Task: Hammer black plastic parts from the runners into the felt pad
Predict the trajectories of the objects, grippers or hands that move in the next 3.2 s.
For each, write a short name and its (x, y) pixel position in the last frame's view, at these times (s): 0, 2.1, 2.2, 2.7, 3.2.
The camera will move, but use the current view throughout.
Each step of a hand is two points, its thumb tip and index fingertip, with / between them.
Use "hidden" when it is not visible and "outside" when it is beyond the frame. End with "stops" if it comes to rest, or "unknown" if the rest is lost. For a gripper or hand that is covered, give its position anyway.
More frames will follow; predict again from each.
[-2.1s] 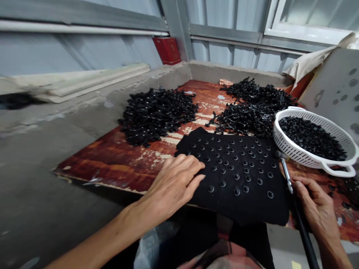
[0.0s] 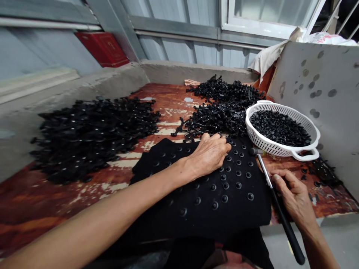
mallet with yellow and black head: (271, 189) (222, 258) (183, 267) outside (166, 264)
left hand: (224, 152)/(222, 157) (103, 268)/(130, 258) outside outside outside/(149, 261)
right hand: (275, 175)/(269, 177) (192, 259)/(201, 254) outside/(172, 267) outside outside/(152, 265)

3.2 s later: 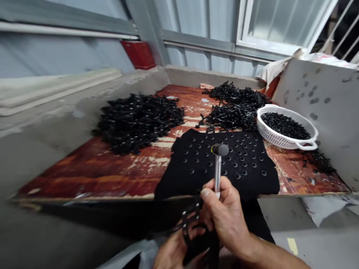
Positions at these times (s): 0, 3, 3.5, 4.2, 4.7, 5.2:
mallet with yellow and black head: (217, 191) (242, 211) (213, 171) (210, 173) (227, 175) (227, 178)
black multi-armed plastic piece: (194, 223) (172, 169) (171, 168) (172, 170) (170, 176) (200, 209)
left hand: (182, 222)/(190, 208) (181, 169)/(175, 170) (182, 169)/(176, 169) (182, 169)/(176, 170) (183, 173)/(173, 175) (208, 210)/(201, 204)
right hand: (201, 190)/(206, 195) (245, 216)/(233, 194) (232, 188)/(210, 167) (232, 189)/(208, 168) (229, 186)/(217, 164) (214, 185)/(222, 197)

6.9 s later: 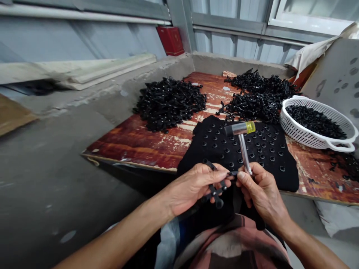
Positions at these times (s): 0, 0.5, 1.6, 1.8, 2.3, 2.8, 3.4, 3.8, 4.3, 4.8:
mallet with yellow and black head: (248, 169) (268, 176) (252, 178) (246, 177) (258, 176) (275, 194) (273, 196) (271, 196) (262, 186) (256, 177)
black multi-armed plastic piece: (217, 187) (212, 181) (221, 204) (219, 198) (207, 184) (210, 179) stops
left hand: (231, 172)/(230, 178) (228, 168)/(220, 175) (240, 198)/(232, 205) (239, 189)/(231, 197) (227, 171)/(217, 182) (225, 165)/(219, 173) stops
right hand: (237, 170)/(239, 179) (266, 175)/(257, 173) (244, 178)/(240, 180) (238, 179)/(237, 184) (251, 178)/(247, 178) (270, 196)/(263, 191) (268, 198)/(260, 196) (267, 199)/(258, 196) (270, 201)/(261, 172) (278, 207)/(261, 173)

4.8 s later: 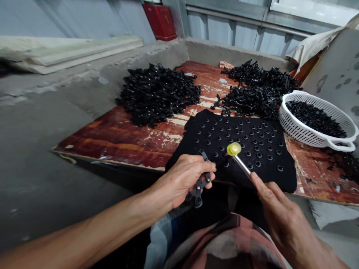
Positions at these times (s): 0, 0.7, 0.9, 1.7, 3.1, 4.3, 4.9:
mallet with yellow and black head: (254, 180) (269, 199) (264, 194) (223, 165) (280, 217) (276, 215) (250, 180)
black multi-armed plastic piece: (202, 182) (202, 181) (197, 180) (131, 218) (194, 175) stops
left hand: (218, 165)/(214, 172) (217, 164)/(212, 171) (213, 164)/(207, 170) (155, 191)/(145, 200) (210, 162)/(206, 168) stops
right hand: (276, 212)/(260, 177) (275, 216)/(270, 184) (255, 196)/(248, 185) (228, 168)/(221, 171) (270, 217)/(265, 212) (266, 215)/(261, 203) (268, 206)/(251, 173)

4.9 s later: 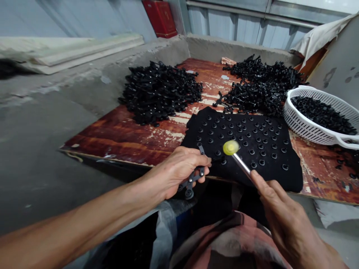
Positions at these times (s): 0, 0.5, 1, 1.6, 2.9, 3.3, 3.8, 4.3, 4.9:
mallet with yellow and black head: (254, 179) (255, 180) (264, 186) (277, 194) (299, 206) (298, 206) (297, 206) stops
black multi-armed plastic piece: (195, 175) (195, 175) (195, 175) (199, 168) (252, 177) stops
left hand: (213, 163)/(209, 165) (213, 163)/(209, 166) (216, 163)/(209, 165) (217, 165)/(209, 171) (263, 171)/(248, 184) (266, 172)/(248, 184) (264, 171)/(248, 183) (263, 172)/(248, 183) (259, 172)/(245, 186)

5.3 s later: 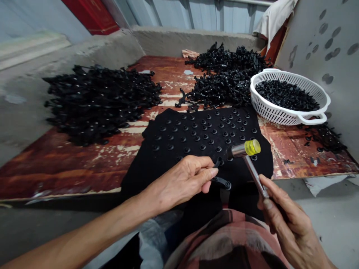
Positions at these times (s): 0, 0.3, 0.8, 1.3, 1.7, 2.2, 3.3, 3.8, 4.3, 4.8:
mallet with yellow and black head: (264, 194) (261, 190) (252, 181) (271, 184) (248, 184) (276, 200) (263, 206) (273, 200) (267, 176) (248, 167)
black multi-armed plastic piece: (215, 177) (216, 178) (214, 179) (214, 185) (221, 206) (229, 199) (222, 187) (217, 181) (219, 183) (230, 196)
left hand: (221, 173)/(207, 188) (222, 171)/(210, 187) (221, 171)/(208, 187) (225, 180)/(208, 194) (227, 202)/(216, 211) (207, 177)/(209, 168) (234, 169)/(226, 180) (236, 161)/(227, 172) (239, 167)/(224, 169) (244, 187)/(227, 172)
right hand: (266, 204)/(259, 177) (265, 204)/(258, 174) (271, 204)/(251, 173) (261, 193)/(253, 169) (241, 191)/(233, 190) (262, 209)/(256, 206) (254, 213)/(246, 204) (267, 203)/(258, 195) (257, 181)/(249, 172) (233, 171)/(234, 174)

